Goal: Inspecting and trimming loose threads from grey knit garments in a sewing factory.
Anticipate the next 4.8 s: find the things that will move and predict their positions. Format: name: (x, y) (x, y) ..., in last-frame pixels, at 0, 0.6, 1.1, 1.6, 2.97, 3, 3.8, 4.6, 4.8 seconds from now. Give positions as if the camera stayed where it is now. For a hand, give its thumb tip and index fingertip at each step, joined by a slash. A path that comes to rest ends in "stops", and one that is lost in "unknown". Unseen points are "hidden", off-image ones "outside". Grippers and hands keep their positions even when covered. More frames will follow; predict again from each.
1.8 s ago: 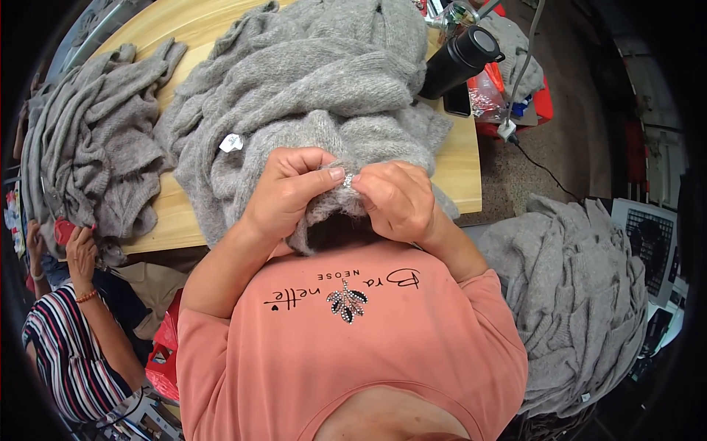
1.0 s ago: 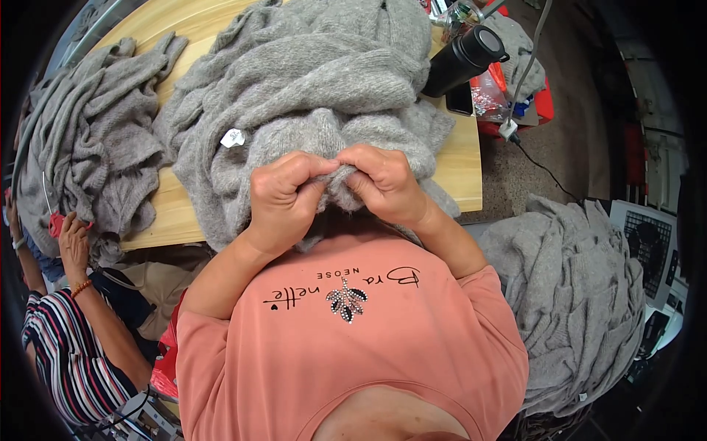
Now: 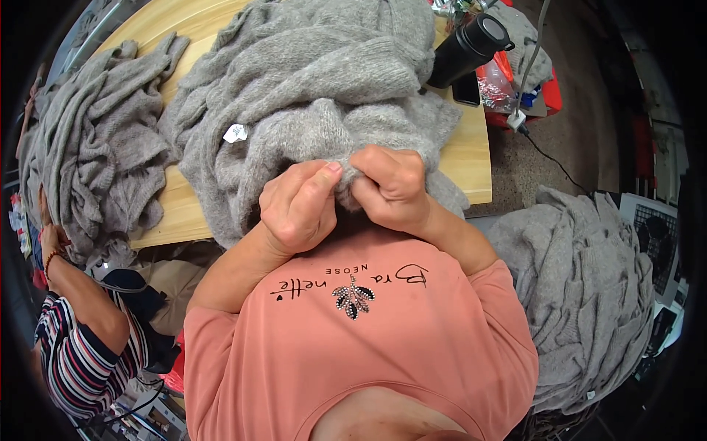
grey knit cardigan: (323, 132) (355, 158) (507, 32) (343, 116) (322, 111) (323, 114) (351, 191) (330, 184) (336, 176)
left hand: (324, 174)/(335, 164) (323, 144)/(347, 129) (558, 52)/(545, 33) (272, 201)/(272, 184) (308, 176)/(303, 149) (308, 186)/(298, 168) (317, 381)/(303, 363) (225, 201)/(226, 200) (181, 148)/(185, 141)
right hand: (358, 176)/(353, 170) (402, 267)/(387, 268) (355, 206)/(353, 160) (444, 257)/(429, 221) (364, 176)/(355, 159) (364, 178)/(356, 161) (385, 161)/(415, 159) (358, 177)/(353, 152) (360, 174)/(352, 149)

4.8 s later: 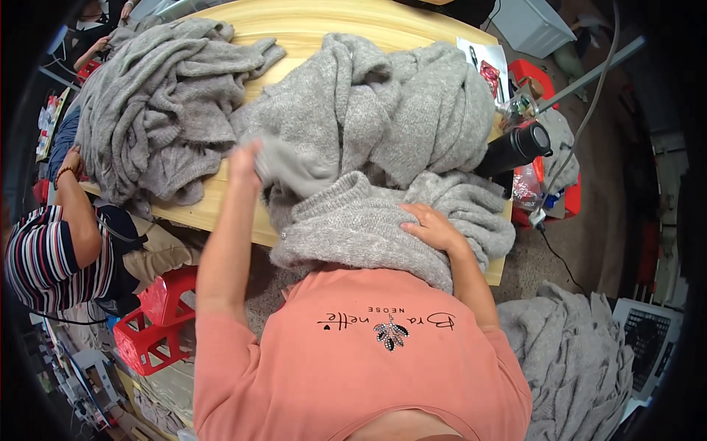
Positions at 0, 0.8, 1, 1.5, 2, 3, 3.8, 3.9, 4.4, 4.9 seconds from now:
grey knit cardigan: (315, 116) (332, 104) (326, 106) (357, 161) (389, 176) (427, 115) (429, 179) (435, 175) (432, 178) (526, 208)
left hand: (255, 142)/(259, 138) (236, 196)/(235, 194) (301, 143)/(287, 110) (420, 275)/(425, 269) (342, 169)/(338, 164) (444, 75)/(445, 72) (328, 117)/(327, 119) (322, 94)/(321, 104) (420, 229)/(411, 224) (347, 190)/(347, 183)
right hand: (403, 228)/(401, 205) (403, 227)/(405, 207) (403, 222)/(405, 204) (462, 193)/(437, 181) (472, 240)/(465, 236) (477, 195)/(501, 164) (559, 241)/(549, 211) (546, 224)/(535, 202) (420, 250)/(442, 197) (437, 197)/(440, 192)

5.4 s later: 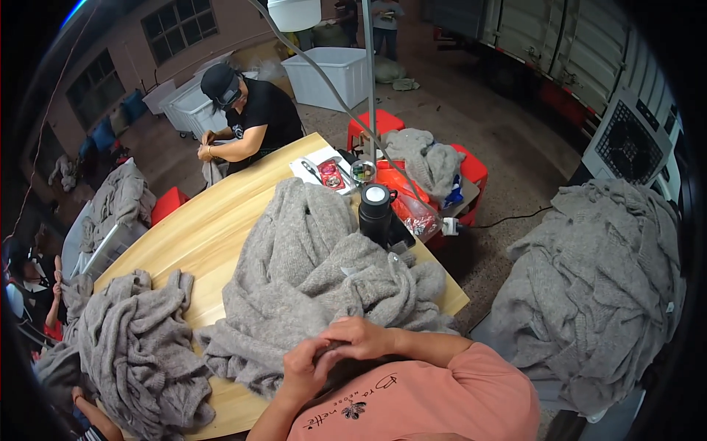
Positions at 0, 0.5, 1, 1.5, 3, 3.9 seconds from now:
grey knit cardigan: (331, 303) (337, 304) (339, 314) (332, 308) (329, 307) (312, 320)
left hand: (334, 357)/(330, 351) (326, 366)/(328, 363) (307, 348)/(306, 350) (187, 339)/(190, 328) (304, 349)/(306, 342) (303, 334)/(304, 332)
right hand: (334, 351)/(323, 342) (327, 361)/(335, 356) (385, 271)/(400, 259) (417, 251)/(415, 239) (321, 345)/(319, 340) (353, 299)/(342, 284)

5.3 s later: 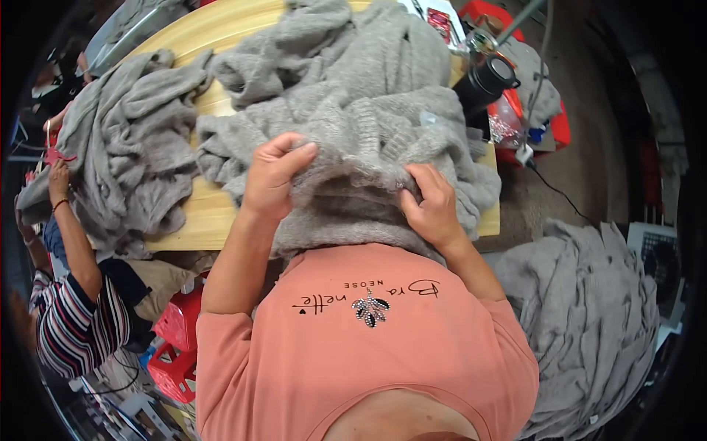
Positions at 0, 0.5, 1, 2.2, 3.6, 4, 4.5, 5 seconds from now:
grey knit cardigan: (348, 149) (337, 149) (327, 150) (338, 152) (348, 145) (358, 150) (367, 153) (365, 149)
left hand: (311, 149)/(313, 147) (296, 148)/(304, 150) (358, 181)/(357, 179) (343, 185)/(351, 178) (351, 179)/(350, 183) (331, 156)/(331, 158) (313, 152)/(324, 148) (268, 137)/(278, 131)
right hand: (402, 196)/(408, 168) (400, 196)/(401, 175) (381, 222)/(366, 214) (364, 188)/(358, 181) (370, 183)/(366, 177) (406, 195)/(429, 181) (409, 164)/(409, 160) (390, 202)/(393, 174)

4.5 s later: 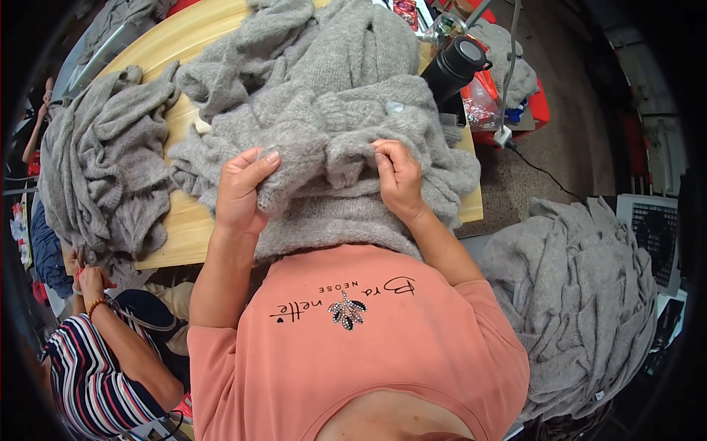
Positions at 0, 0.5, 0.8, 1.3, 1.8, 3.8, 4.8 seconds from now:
grey knit cardigan: (331, 149) (329, 145) (330, 145) (322, 149) (323, 145) (316, 149) (332, 145)
left hand: (274, 155)/(286, 150) (229, 145)/(238, 138) (249, 149)/(256, 140) (340, 165)/(342, 165) (319, 180)/(321, 173) (285, 165)/(287, 156) (296, 156)/(302, 145)
right hand: (379, 154)/(377, 151) (362, 196)/(361, 168) (377, 172)/(371, 154) (350, 196)/(338, 188) (330, 178)/(330, 175) (367, 151)/(361, 140) (367, 165)/(377, 148)

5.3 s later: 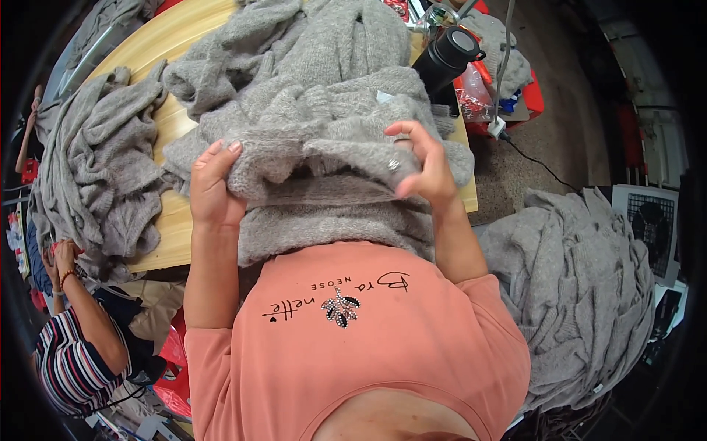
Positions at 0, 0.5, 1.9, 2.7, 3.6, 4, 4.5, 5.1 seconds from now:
grey knit cardigan: (323, 143) (347, 135) (349, 139) (304, 150) (428, 142) (367, 177) (322, 178) (324, 166)
left hand: (235, 146)/(243, 133) (240, 145)/(245, 130) (295, 188)/(301, 179) (295, 188)/(304, 181) (590, 384)/(607, 354) (178, 181)/(208, 135) (228, 241)/(227, 236) (359, 183)/(354, 177)
right hand: (404, 167)/(392, 134) (398, 172)/(388, 150) (313, 189)/(313, 186) (321, 175)/(321, 172) (373, 163)/(365, 129) (453, 208)/(467, 163) (370, 158)/(363, 150) (365, 176)/(358, 149)

